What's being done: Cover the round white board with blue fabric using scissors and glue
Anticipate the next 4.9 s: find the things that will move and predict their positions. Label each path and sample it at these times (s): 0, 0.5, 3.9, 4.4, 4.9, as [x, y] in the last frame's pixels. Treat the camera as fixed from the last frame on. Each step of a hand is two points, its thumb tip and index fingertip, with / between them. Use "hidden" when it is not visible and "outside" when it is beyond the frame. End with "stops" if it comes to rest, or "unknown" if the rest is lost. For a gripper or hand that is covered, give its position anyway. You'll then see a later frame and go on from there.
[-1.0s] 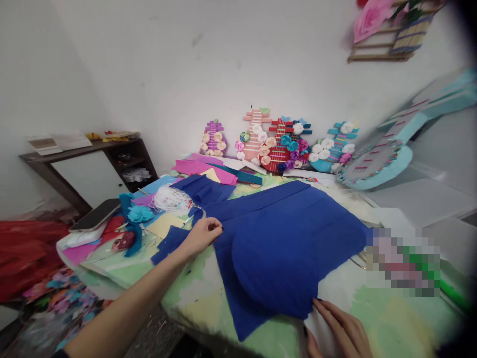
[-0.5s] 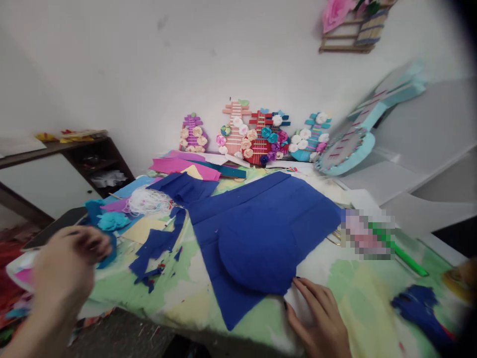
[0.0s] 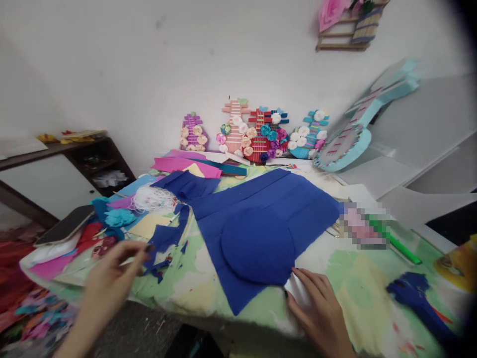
round board covered in blue fabric with white handle: [258, 246] [267, 237] [279, 229] [194, 346] [253, 251]
left hand: [165, 247]/[163, 246] [221, 229]/[223, 233] unknown
right hand: [293, 289]/[292, 269] [299, 288]/[301, 270] [299, 274]/[306, 257] outside [285, 292]/[281, 271]

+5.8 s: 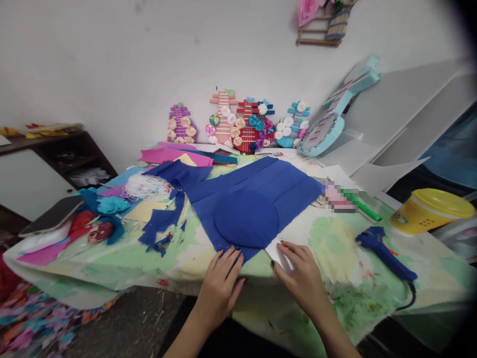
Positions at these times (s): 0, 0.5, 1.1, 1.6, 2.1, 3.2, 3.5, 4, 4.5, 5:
round board covered in blue fabric with white handle: [247, 220] [247, 217] [248, 219] [248, 219] [248, 219] [255, 200] [255, 202] stops
large blue fabric sheet: [253, 199] [253, 199] [253, 199] [253, 199] [253, 199] [247, 208] [249, 205] stops
left hand: [239, 275]/[245, 257] [224, 271]/[233, 268] [196, 277]/[211, 272] [208, 283]/[222, 278] unknown
right hand: [280, 259]/[276, 245] [281, 255]/[280, 240] [226, 284]/[216, 292] [232, 283]/[227, 299] [196, 307]/[183, 300] [287, 228]/[282, 215] [286, 233]/[281, 219] stops

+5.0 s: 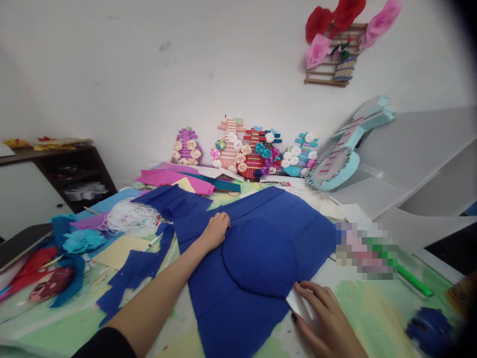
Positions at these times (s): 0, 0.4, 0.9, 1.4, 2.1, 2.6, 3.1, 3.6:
round board covered in blue fabric with white handle: [259, 259] [259, 258] [260, 258] [268, 263] [270, 265] [270, 266] [264, 264] [264, 264]
left hand: [224, 226]/[230, 228] [221, 219]/[223, 221] [223, 211]/[223, 215] [270, 249]/[269, 233] [265, 249]/[263, 233] [266, 250]/[263, 233] [232, 227]/[231, 220] [230, 224]/[230, 217]
right hand: [299, 310]/[294, 287] [300, 310]/[294, 287] [301, 312]/[293, 290] [299, 315]/[304, 306] [308, 325]/[313, 314] [300, 322]/[294, 284] [297, 322]/[287, 288] [296, 320]/[286, 288]

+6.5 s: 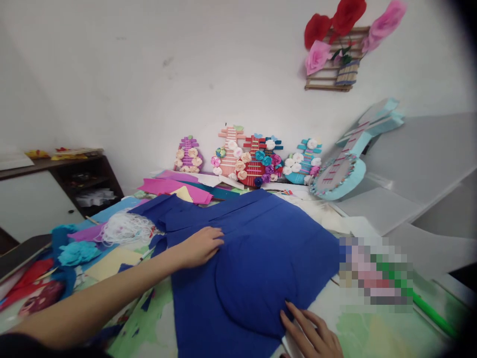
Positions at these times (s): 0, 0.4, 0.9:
left hand: [218, 247]/[226, 244] [220, 271]/[228, 247] [240, 276]/[239, 250]

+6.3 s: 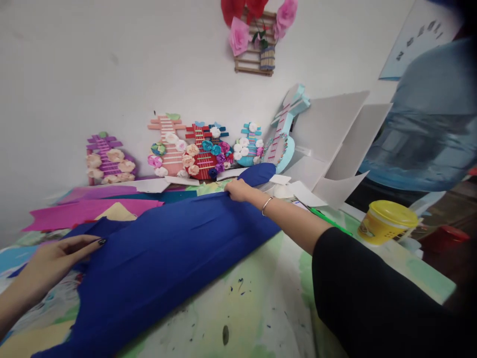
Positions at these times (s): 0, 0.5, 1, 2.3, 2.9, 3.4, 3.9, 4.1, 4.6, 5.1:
large blue fabric sheet: [171, 254] [171, 249] [172, 249] [184, 243] [189, 243] [208, 250] [218, 259] [222, 263] [228, 275] [229, 279]
right hand: [228, 196]/[228, 193] [225, 198]/[225, 195] [272, 211]/[259, 208] [271, 235]/[263, 233] [264, 232]/[266, 235] [286, 249]/[287, 252] [302, 258]/[302, 262] [303, 262]/[304, 266] [274, 311]/[258, 288] [268, 319]/[253, 292]

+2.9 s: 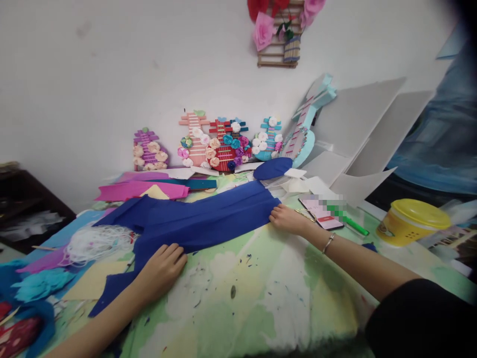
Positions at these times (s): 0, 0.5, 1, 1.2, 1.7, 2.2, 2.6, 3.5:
large blue fabric sheet: [209, 219] [223, 226] [231, 233] [234, 237] [238, 245] stops
left hand: [179, 259]/[184, 260] [180, 265]/[185, 261] [183, 268]/[185, 270] [182, 276]/[186, 277] [184, 297]/[188, 294] [213, 324]/[214, 283] [166, 328]/[163, 293] [142, 335]/[153, 314]
right hand: [275, 220]/[276, 223] [294, 236]/[295, 239] [308, 245]/[309, 250] [310, 249]/[310, 253] [276, 283]/[263, 263] [270, 289]/[260, 266] stops

